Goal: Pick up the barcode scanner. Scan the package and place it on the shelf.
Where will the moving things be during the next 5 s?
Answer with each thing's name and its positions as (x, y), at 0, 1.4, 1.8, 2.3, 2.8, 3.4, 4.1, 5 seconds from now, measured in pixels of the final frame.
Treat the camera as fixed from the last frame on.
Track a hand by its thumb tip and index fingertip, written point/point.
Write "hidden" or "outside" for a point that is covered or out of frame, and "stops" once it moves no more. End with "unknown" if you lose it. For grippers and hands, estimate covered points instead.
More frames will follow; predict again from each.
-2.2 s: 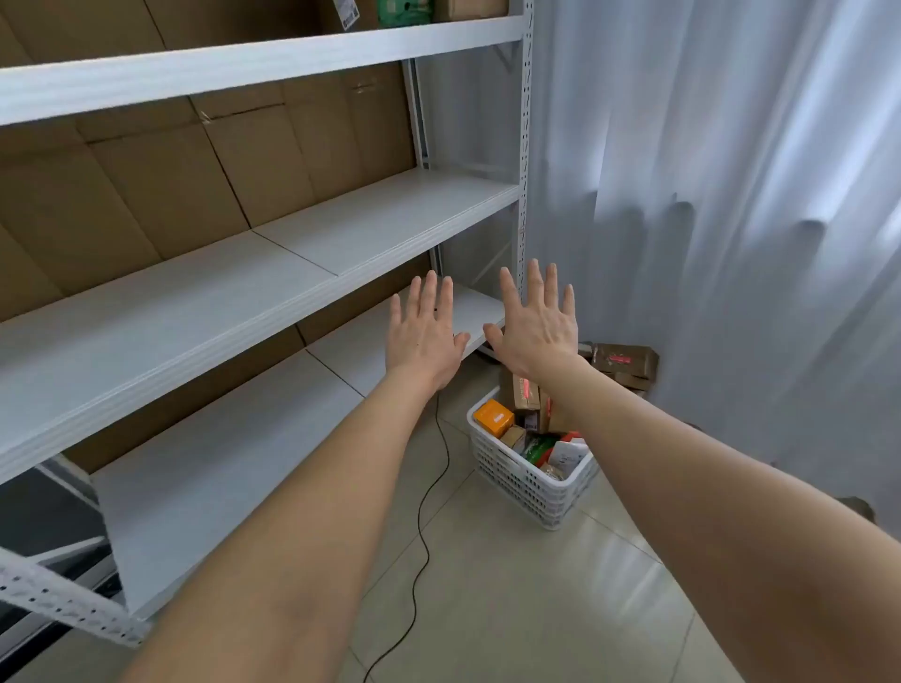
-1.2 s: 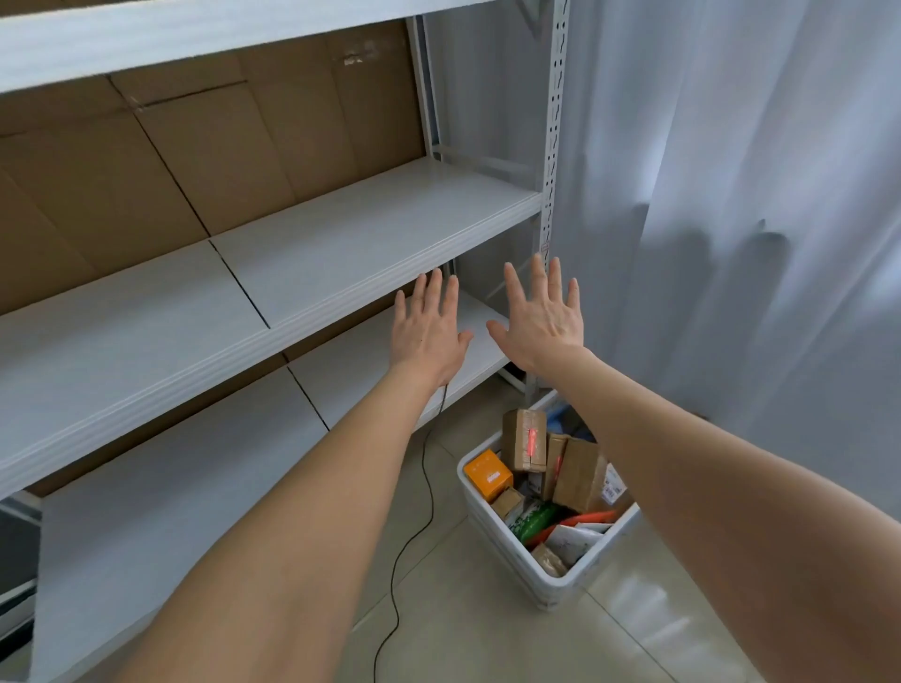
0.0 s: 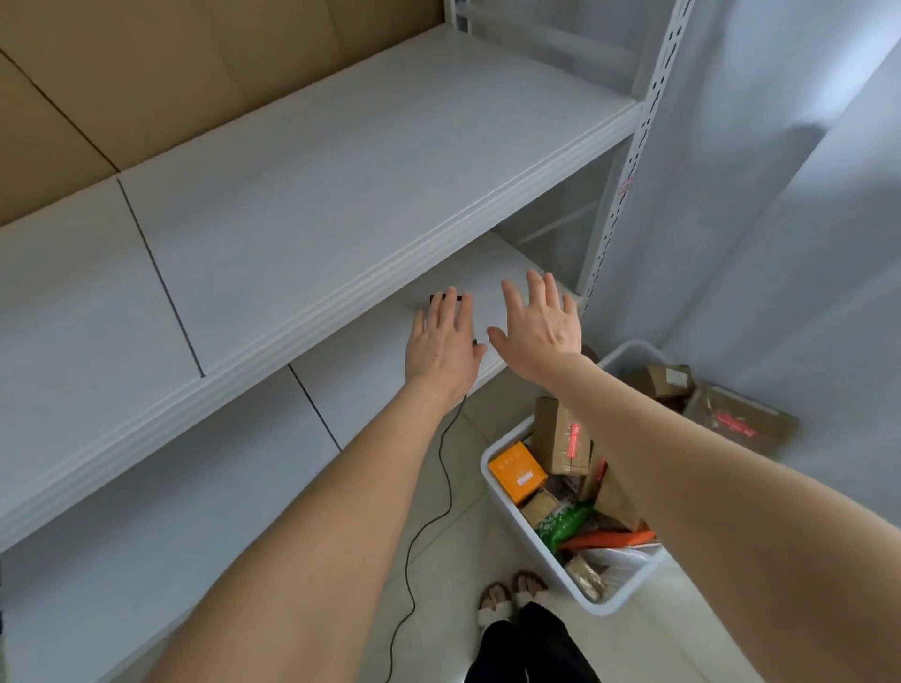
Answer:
gray and black barcode scanner: (448, 300) (455, 316) (456, 320) (501, 360) (612, 423) (787, 463) (861, 424) (808, 410)
left hand: (481, 336)/(462, 284) (455, 347)/(448, 332) (457, 351)/(452, 337) (489, 365)/(493, 385) (597, 443)/(597, 488) (799, 499)/(803, 560) (776, 429)/(733, 429) (731, 381)/(687, 394)
right hand: (487, 322)/(506, 272) (460, 330)/(475, 322) (465, 341)/(473, 343) (500, 377)/(500, 386) (586, 443)/(587, 448) (760, 477)/(754, 482) (821, 431)/(828, 435) (782, 414)/(782, 416)

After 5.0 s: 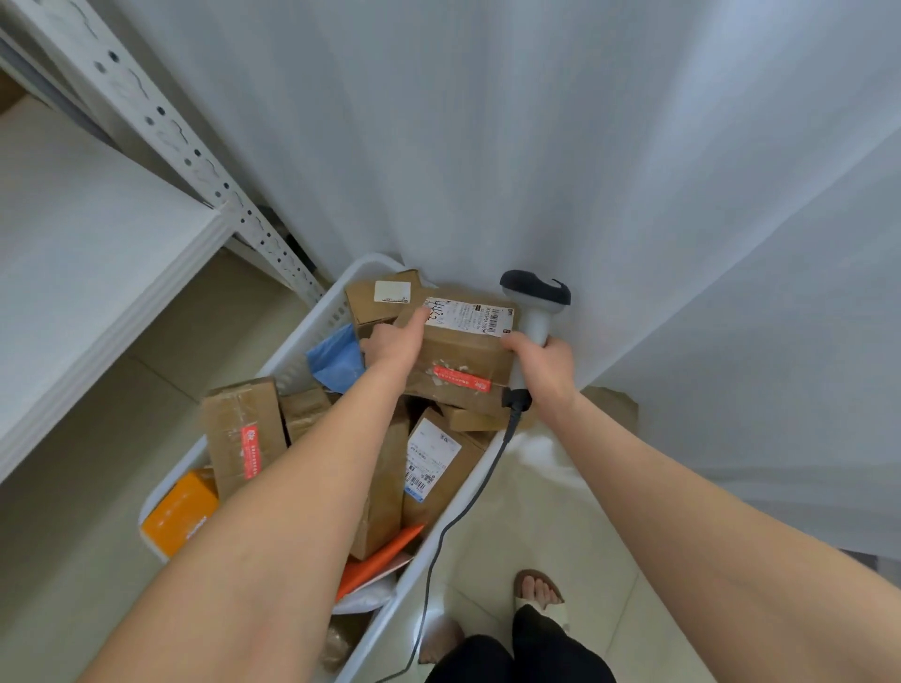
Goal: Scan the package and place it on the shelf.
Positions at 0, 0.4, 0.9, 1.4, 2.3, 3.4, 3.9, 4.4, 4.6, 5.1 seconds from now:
gray and black barcode scanner: (532, 317) (516, 326) (487, 293) (448, 258) hidden hidden hidden hidden hidden hidden
cardboard box marked 4432: (462, 352) (401, 364) (305, 390) (262, 326) outside outside outside outside outside hidden
left hand: (427, 297)/(398, 329) (334, 324)/(329, 356) (157, 362)/(212, 404) (63, 423)/outside outside outside outside outside unknown
right hand: (503, 334)/(509, 334) (478, 365)/(488, 363) (423, 357)/(447, 359) (322, 374)/(375, 344) unknown

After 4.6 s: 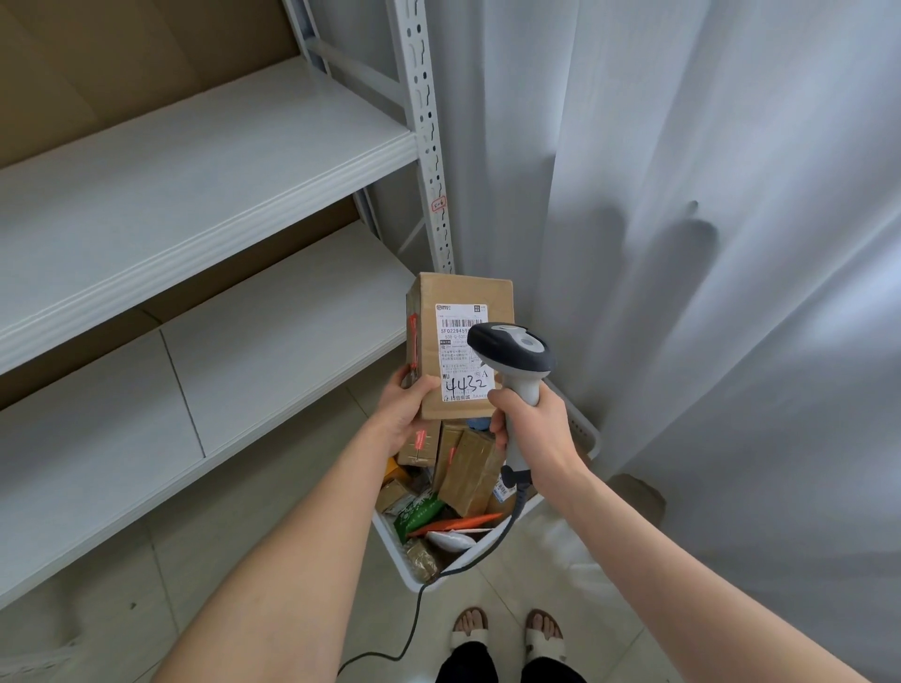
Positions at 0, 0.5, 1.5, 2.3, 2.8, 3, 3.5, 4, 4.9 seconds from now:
gray and black barcode scanner: (517, 370) (487, 298) outside outside outside outside outside outside (406, 509)
cardboard box marked 4432: (460, 345) (410, 292) outside outside outside outside outside outside hidden
left hand: (443, 381)/(423, 366) (389, 324)/(383, 330) outside outside outside outside outside outside (344, 473)/(353, 458)
right hand: (491, 394)/(495, 395) (456, 316)/(470, 309) outside outside outside outside outside outside (387, 492)/(395, 500)

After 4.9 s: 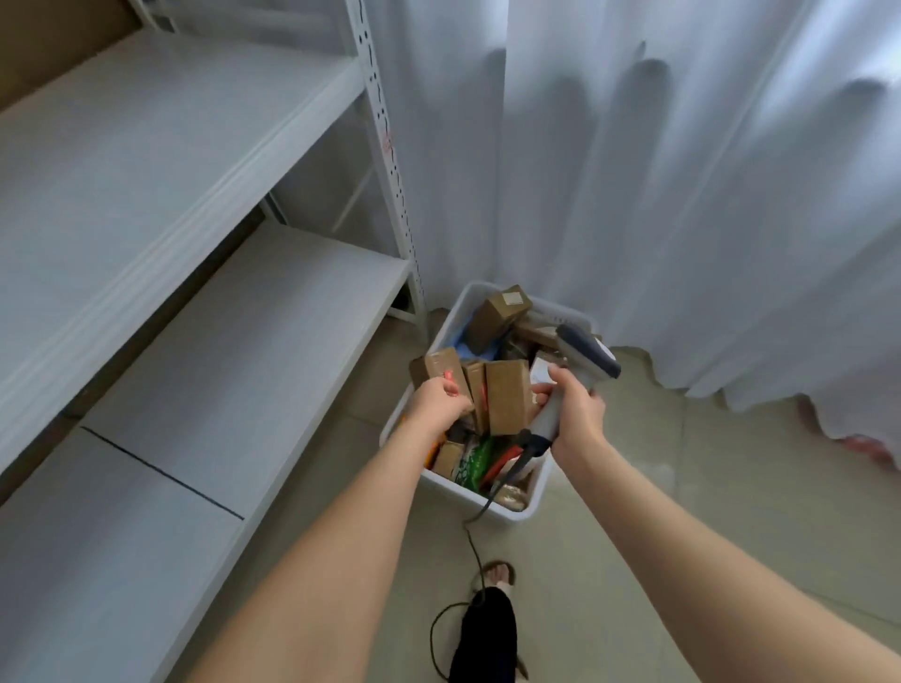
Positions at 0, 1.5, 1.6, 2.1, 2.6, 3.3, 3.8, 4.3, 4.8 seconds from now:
gray and black barcode scanner: (574, 373) (483, 352) (493, 336) (592, 181) (564, 145) (524, 188) (511, 180) (541, 167) (531, 181)
small cardboard box with red sticker: (442, 372) (449, 353) (454, 338) (500, 210) (465, 185) (419, 219) (414, 209) (424, 185) (407, 198)
left hand: (468, 401)/(460, 390) (463, 366)/(430, 353) (472, 351)/(434, 335) (553, 234)/(458, 182) (487, 177)/(421, 174) (392, 201)/(399, 212) (408, 213)/(389, 212) (436, 192)/(397, 182) (416, 209)/(374, 198)
right hand: (546, 371)/(555, 375) (470, 360)/(468, 361) (478, 344)/(477, 345) (565, 201)/(560, 198) (534, 173)/(535, 165) (505, 215)/(502, 217) (491, 207)/(487, 200) (522, 196)/(519, 200) (512, 215)/(516, 220)

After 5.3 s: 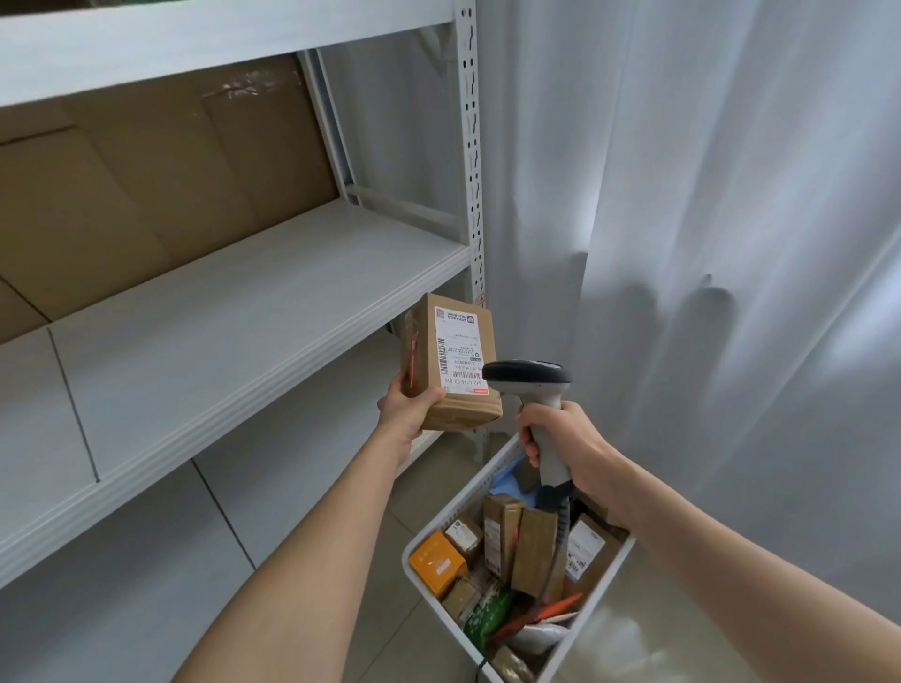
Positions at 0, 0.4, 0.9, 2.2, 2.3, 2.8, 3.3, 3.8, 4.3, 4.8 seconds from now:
gray and black barcode scanner: (536, 399) (483, 422) (364, 490) outside outside outside outside outside outside outside
small cardboard box with red sticker: (450, 360) (394, 387) (261, 450) (126, 612) (126, 621) (151, 641) (201, 635) (207, 642) (208, 638) (221, 624)
left hand: (446, 386)/(418, 368) (397, 413)/(360, 395) (269, 482)/(237, 461) (137, 648)/(128, 583) (137, 654)/(128, 587) (164, 670)/(150, 601) (205, 666)/(190, 593) (208, 682)/(206, 585) (210, 675)/(209, 579) (216, 654)/(207, 583)
right hand: (514, 418)/(519, 428) (460, 440)/(464, 447) (335, 517)/(345, 519) outside outside outside outside outside outside outside

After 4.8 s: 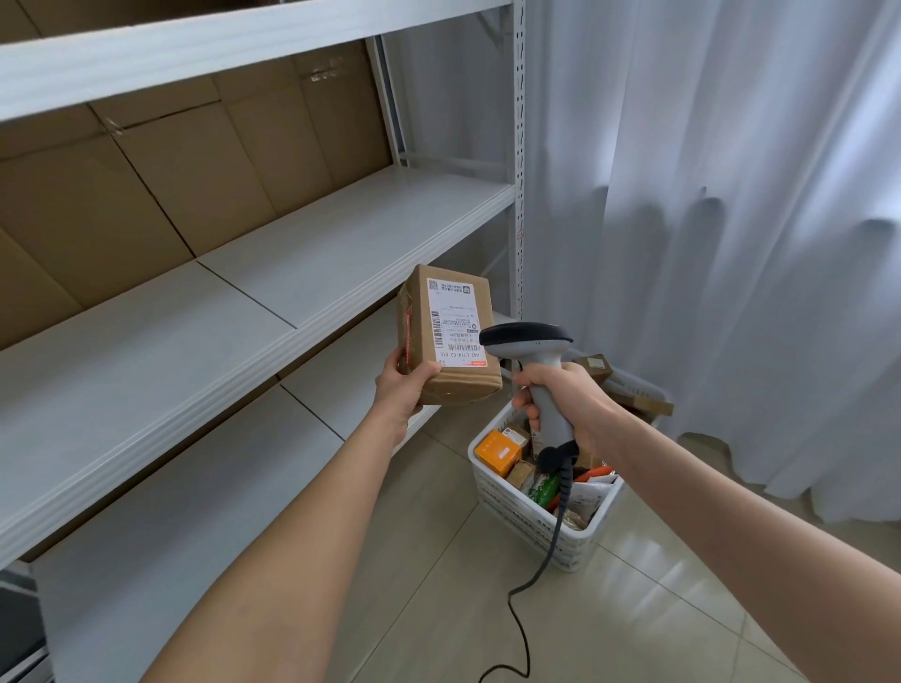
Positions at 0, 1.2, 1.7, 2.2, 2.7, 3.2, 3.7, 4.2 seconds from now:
gray and black barcode scanner: (536, 366) (32, 377) (33, 377) (274, 327) (570, 348) (651, 349) (676, 318) (645, 364)
small cardboard box with red sticker: (449, 334) outside outside outside hidden hidden hidden hidden
left hand: (440, 361)/(414, 345) outside outside (220, 331)/(221, 314) (507, 351)/(506, 337) (569, 358)/(566, 349) (604, 339)/(595, 332) (608, 398)/(577, 388)
right hand: (513, 378)/(515, 385) outside/(12, 389) outside/(25, 385) (246, 337)/(261, 335) (543, 351)/(549, 353) (629, 344)/(633, 347) (659, 316)/(662, 319) (633, 363)/(635, 365)

